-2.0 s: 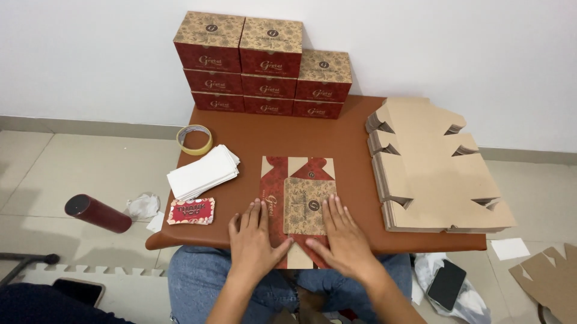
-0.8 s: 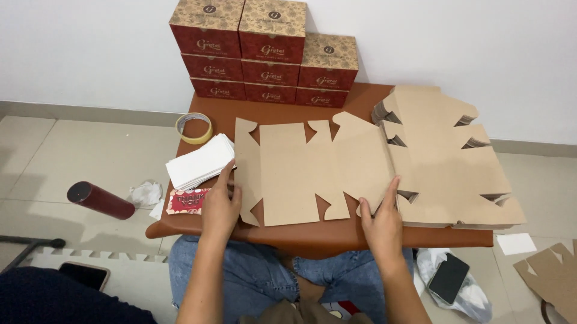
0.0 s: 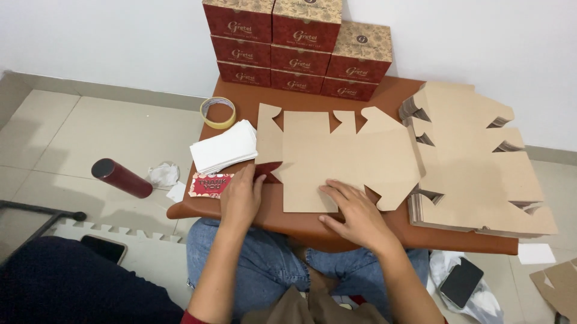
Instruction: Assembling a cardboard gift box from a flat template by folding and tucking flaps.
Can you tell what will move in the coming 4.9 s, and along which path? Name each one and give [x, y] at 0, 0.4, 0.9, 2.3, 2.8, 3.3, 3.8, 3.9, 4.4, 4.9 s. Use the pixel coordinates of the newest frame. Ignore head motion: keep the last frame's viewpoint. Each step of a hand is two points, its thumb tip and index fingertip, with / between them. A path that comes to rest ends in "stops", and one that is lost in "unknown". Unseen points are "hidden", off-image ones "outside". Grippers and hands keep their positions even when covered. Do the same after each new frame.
red and tan cardboard gift box: [330, 160] [328, 158] [332, 161] [327, 162] [327, 158] [331, 156] [340, 178] stops
left hand: [263, 177]/[257, 170] [256, 177]/[258, 174] [252, 179]/[257, 170] [277, 201]/[258, 165] [280, 200]/[267, 170] [278, 197]/[274, 173] [272, 204]/[280, 187] stops
right hand: [325, 220]/[321, 189] [289, 204]/[285, 187] [263, 197]/[259, 185] [324, 209]/[312, 199] [349, 197]/[338, 178] [361, 199]/[353, 188] [358, 200]/[358, 181] [358, 206]/[355, 194] [337, 209]/[333, 205] [327, 228]/[328, 208]

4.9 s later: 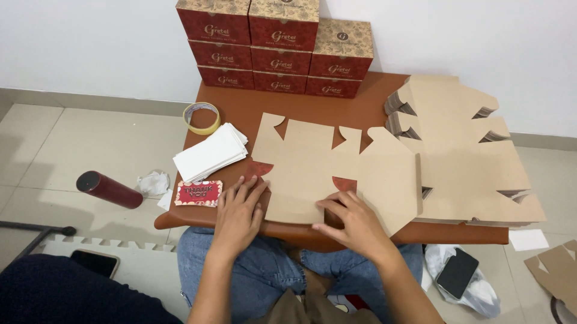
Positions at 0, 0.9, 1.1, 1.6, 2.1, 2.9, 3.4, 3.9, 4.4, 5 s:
red and tan cardboard gift box: [328, 175] [324, 170] [327, 172] [330, 173] [325, 169] [314, 169] [316, 167] [322, 180] [316, 185] [318, 184]
left hand: [258, 207]/[268, 186] [270, 187]/[263, 173] [268, 185]/[263, 175] [260, 188]/[256, 173] [268, 173]/[275, 146] [314, 206]/[305, 175] [314, 205]/[306, 176] [307, 202]/[301, 175] stops
right hand: [319, 227]/[319, 207] [278, 197]/[270, 194] [286, 206]/[269, 197] [390, 235]/[383, 219] [340, 236]/[342, 220] [334, 247]/[331, 226] [330, 253]/[328, 226] [315, 276]/[307, 260] [355, 254]/[369, 218] [348, 221]/[338, 206]

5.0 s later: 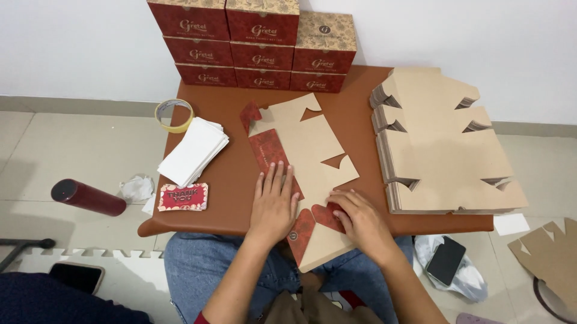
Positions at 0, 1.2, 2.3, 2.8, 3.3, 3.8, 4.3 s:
left hand: [297, 194]/[291, 168] [296, 195]/[304, 175] [297, 194]/[301, 168] [296, 193]/[301, 168] [296, 195]/[299, 170] [297, 195]/[299, 170] [283, 179]/[279, 154]
right hand: [336, 213]/[325, 199] [322, 181]/[333, 167] [307, 124]/[312, 114] [300, 124]/[310, 98] [292, 128]/[287, 111] [275, 124]/[274, 91] [358, 198]/[362, 159]

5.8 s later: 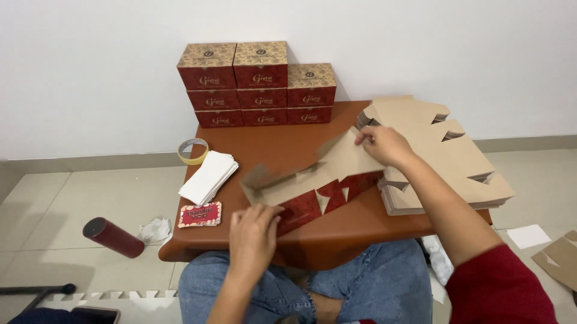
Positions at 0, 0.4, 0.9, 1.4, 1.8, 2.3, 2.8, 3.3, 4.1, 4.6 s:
red and tan cardboard gift box: [316, 183] [313, 185] [327, 188] [314, 194] [310, 192] [310, 190] [304, 180] [301, 179] [293, 177] [302, 187]
left hand: [275, 217]/[280, 208] [340, 256]/[341, 231] [291, 201]/[315, 190] [293, 224]/[301, 222] [292, 229]/[297, 222] [296, 203]/[296, 202] [302, 197]/[307, 199] [293, 195]/[303, 201] [310, 210]/[311, 211] [266, 203]/[270, 196]
right hand: [370, 144]/[360, 146] [327, 147]/[320, 131] [356, 252]/[365, 226] [374, 217]/[390, 201] [328, 263]/[335, 248] [332, 249]/[328, 245] [320, 218]/[321, 217] [309, 213]/[311, 207] [366, 203]/[351, 185] [320, 252]/[314, 231]

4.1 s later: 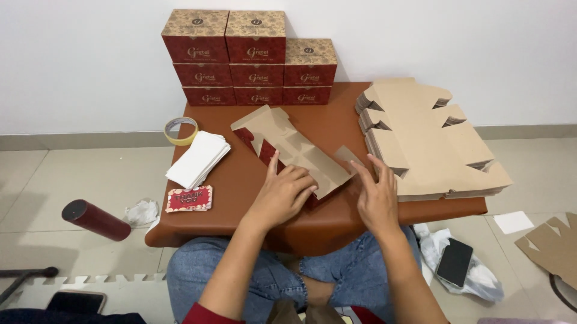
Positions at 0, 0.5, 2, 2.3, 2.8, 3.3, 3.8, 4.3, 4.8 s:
red and tan cardboard gift box: [293, 155] [303, 165] [301, 161] [300, 163] [297, 164] [296, 162] [313, 166] stops
left hand: [311, 188]/[311, 189] [266, 180]/[271, 173] [301, 197]/[296, 182] [296, 194]/[297, 191] [297, 196]/[300, 192] [322, 202]/[316, 190] [290, 203]/[289, 183] [295, 177]/[299, 178] [274, 173]/[278, 167]
right hand: [367, 182]/[352, 163] [321, 230]/[314, 209] [339, 166]/[330, 148] [344, 166]/[335, 159] [321, 179]/[316, 181] [321, 184]/[317, 188] [317, 205]/[314, 196] [315, 201]/[314, 199] [319, 196]/[320, 196]

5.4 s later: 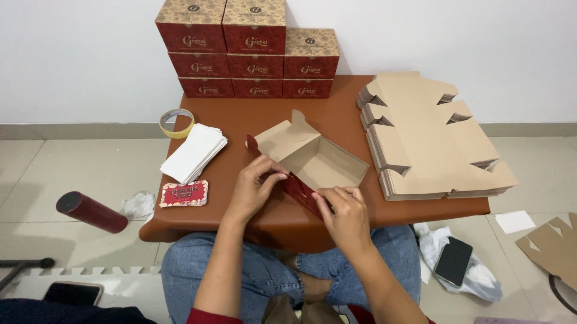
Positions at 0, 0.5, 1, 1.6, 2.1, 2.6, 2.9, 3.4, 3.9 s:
white paper sheet: [193, 153] [193, 153] [193, 153] [193, 153] [193, 153] [187, 141] [188, 142] [187, 144] [212, 173]
left hand: [287, 176]/[286, 174] [297, 190]/[298, 188] [320, 222]/[315, 197] [282, 198]/[278, 177] [157, 185]/[151, 171] [167, 173]/[163, 159] [168, 174]/[165, 159] [168, 174]/[166, 159] [193, 188]/[179, 162]
right hand: [319, 196]/[316, 195] [313, 196]/[313, 196] [373, 186]/[361, 166] [339, 204]/[338, 183] [200, 194]/[189, 186] [184, 176]/[185, 167] [181, 176]/[186, 169] [185, 161]/[186, 160] [238, 191]/[237, 193]

